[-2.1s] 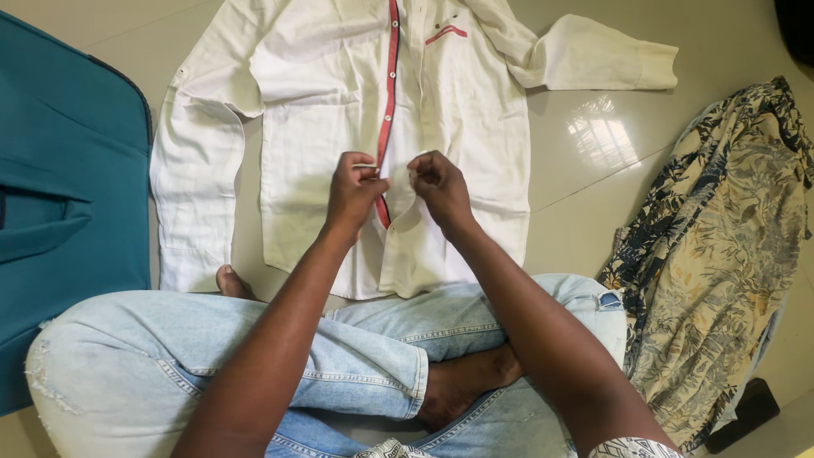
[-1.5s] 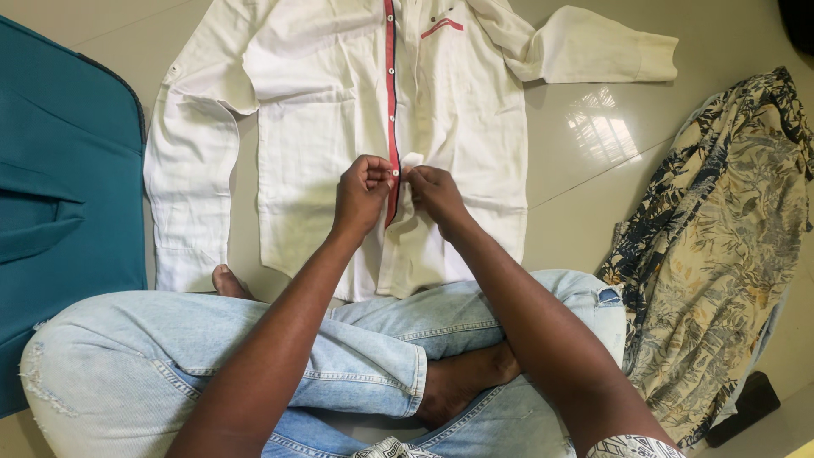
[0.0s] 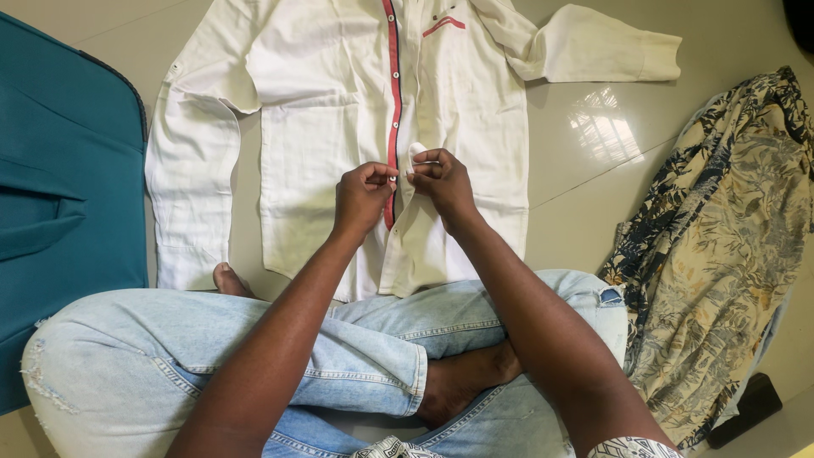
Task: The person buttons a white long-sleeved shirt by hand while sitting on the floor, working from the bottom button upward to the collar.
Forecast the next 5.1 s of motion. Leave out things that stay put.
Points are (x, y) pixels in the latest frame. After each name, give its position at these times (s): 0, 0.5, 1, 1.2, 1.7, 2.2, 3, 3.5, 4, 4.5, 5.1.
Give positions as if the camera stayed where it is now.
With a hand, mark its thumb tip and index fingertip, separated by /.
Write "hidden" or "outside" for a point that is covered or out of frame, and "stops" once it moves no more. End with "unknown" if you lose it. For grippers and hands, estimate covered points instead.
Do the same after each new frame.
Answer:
right hand: (412, 177)/(418, 160) (406, 177)/(407, 176) (405, 174)/(405, 176) (407, 173)/(408, 174) (407, 173)/(406, 174) stops

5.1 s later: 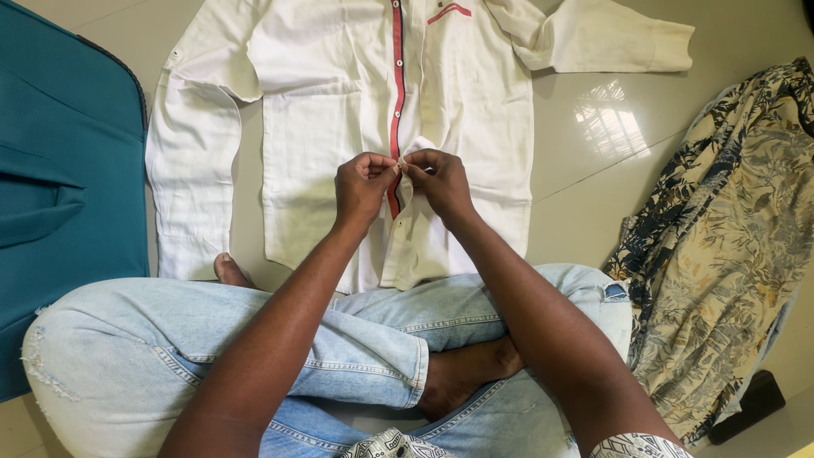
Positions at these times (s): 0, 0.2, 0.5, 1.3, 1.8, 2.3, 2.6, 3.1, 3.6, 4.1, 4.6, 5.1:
left hand: (395, 168)/(395, 164) (396, 168)/(395, 163) (397, 166)/(399, 166) (393, 165)/(390, 162) (389, 166)/(380, 153) (412, 190)/(388, 155) (394, 183)/(379, 166) (388, 178)/(379, 163) (397, 190)/(384, 173) (399, 147)/(397, 140) (421, 44)/(420, 38) (401, 120)/(386, 119)
right hand: (406, 165)/(405, 165) (409, 165)/(403, 163) (402, 172)/(405, 167) (401, 174)/(402, 167) (402, 168)/(403, 166) (403, 165)/(405, 163) (407, 171)/(414, 168) (409, 253)/(394, 219) (420, 229)/(416, 221) (442, 157)/(443, 154) (423, 219)/(425, 211) (399, 235)/(404, 224)

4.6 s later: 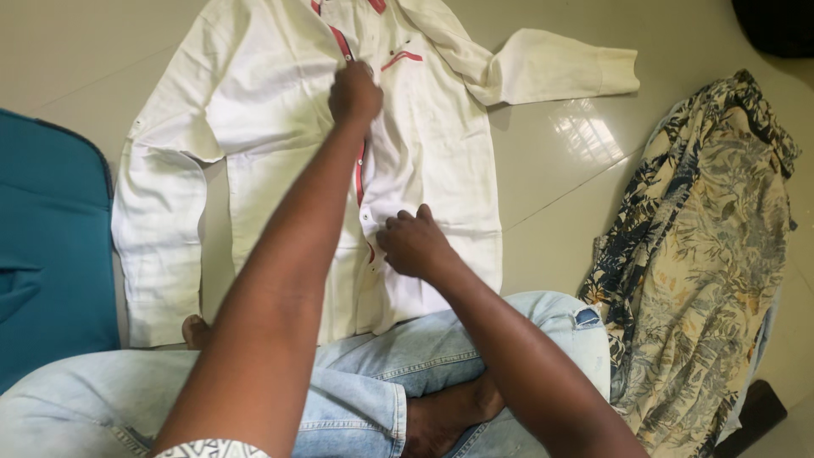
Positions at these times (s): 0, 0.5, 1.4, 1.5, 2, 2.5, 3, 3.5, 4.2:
white long-sleeved shirt with red trim: (365, 158) (358, 162) (354, 182) stops
left hand: (370, 81)/(368, 75) (355, 161)/(339, 161) (355, 242)/(352, 248) (344, 211)/(344, 213) (350, 197)/(342, 193) (353, 205)/(354, 194) (346, 208)/(355, 189) (350, 194)/(350, 185) (355, 189)/(350, 180)
right hand: (387, 259)/(389, 250) (363, 279)/(368, 266) (362, 205)/(377, 199) (357, 211)/(374, 200) (373, 208)/(376, 203) (378, 201)/(377, 200) (377, 198)/(378, 195) (373, 193)/(374, 191) (367, 192)/(362, 196)

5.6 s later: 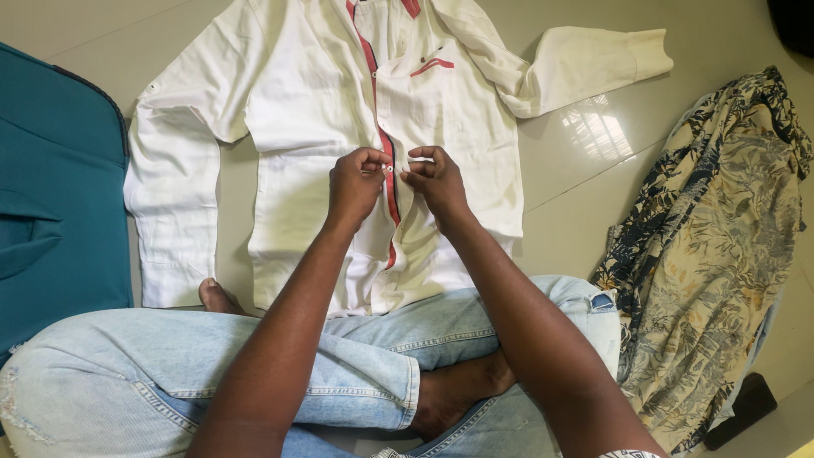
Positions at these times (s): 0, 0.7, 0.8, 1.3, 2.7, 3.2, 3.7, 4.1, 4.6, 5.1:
left hand: (382, 172)/(388, 161) (387, 174)/(390, 167) (386, 175)/(390, 167) (389, 172)/(390, 166) (393, 170)/(391, 167) (391, 168)/(391, 163) (393, 163)/(392, 166) (390, 164)/(385, 156) (390, 167)/(377, 149) (385, 167)/(376, 153)
right hand: (405, 175)/(413, 155) (402, 176)/(403, 175) (401, 175)/(403, 175) (400, 172)/(402, 175) stops

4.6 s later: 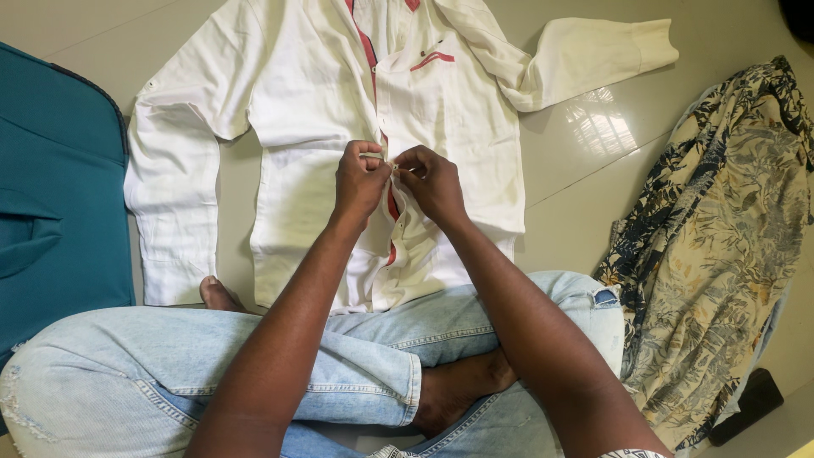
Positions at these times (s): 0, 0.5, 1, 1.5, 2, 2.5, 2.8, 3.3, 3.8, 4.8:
white long-sleeved shirt with red trim: (390, 159) (389, 160) (389, 161) (390, 169) (392, 173) stops
left hand: (390, 166)/(377, 148) (385, 166)/(376, 152) (378, 184)/(356, 138) (386, 172)/(374, 161) (387, 220)/(396, 188) (390, 197)/(391, 195) (390, 199)/(387, 197) (399, 185)/(406, 168) (395, 174)/(394, 167) (385, 158)/(380, 145)
right hand: (398, 172)/(399, 166) (397, 176)/(399, 167) (424, 190)/(434, 146) (425, 163)/(431, 155) (427, 166)/(432, 138) (412, 172)/(427, 175) (404, 193)/(421, 182) (423, 183)/(426, 171) (421, 181)/(422, 178) (416, 161)/(419, 159)

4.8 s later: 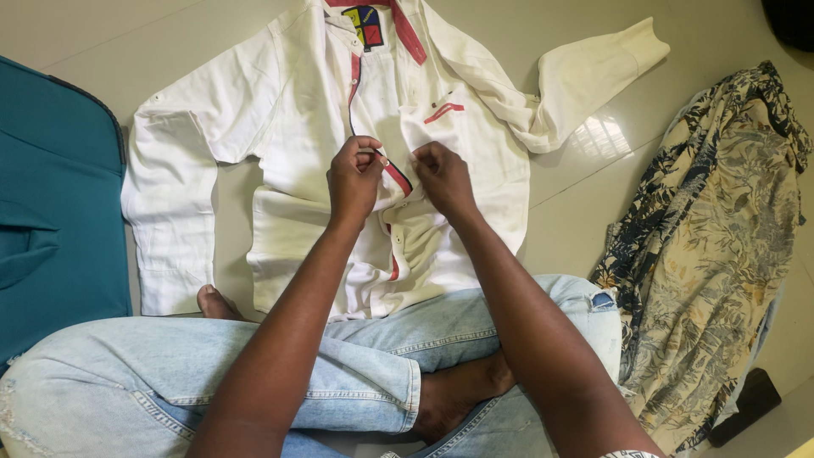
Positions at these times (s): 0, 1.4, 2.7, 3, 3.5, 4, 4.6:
left hand: (382, 161)/(376, 148) (395, 169)/(394, 152) (398, 163)/(397, 158) stops

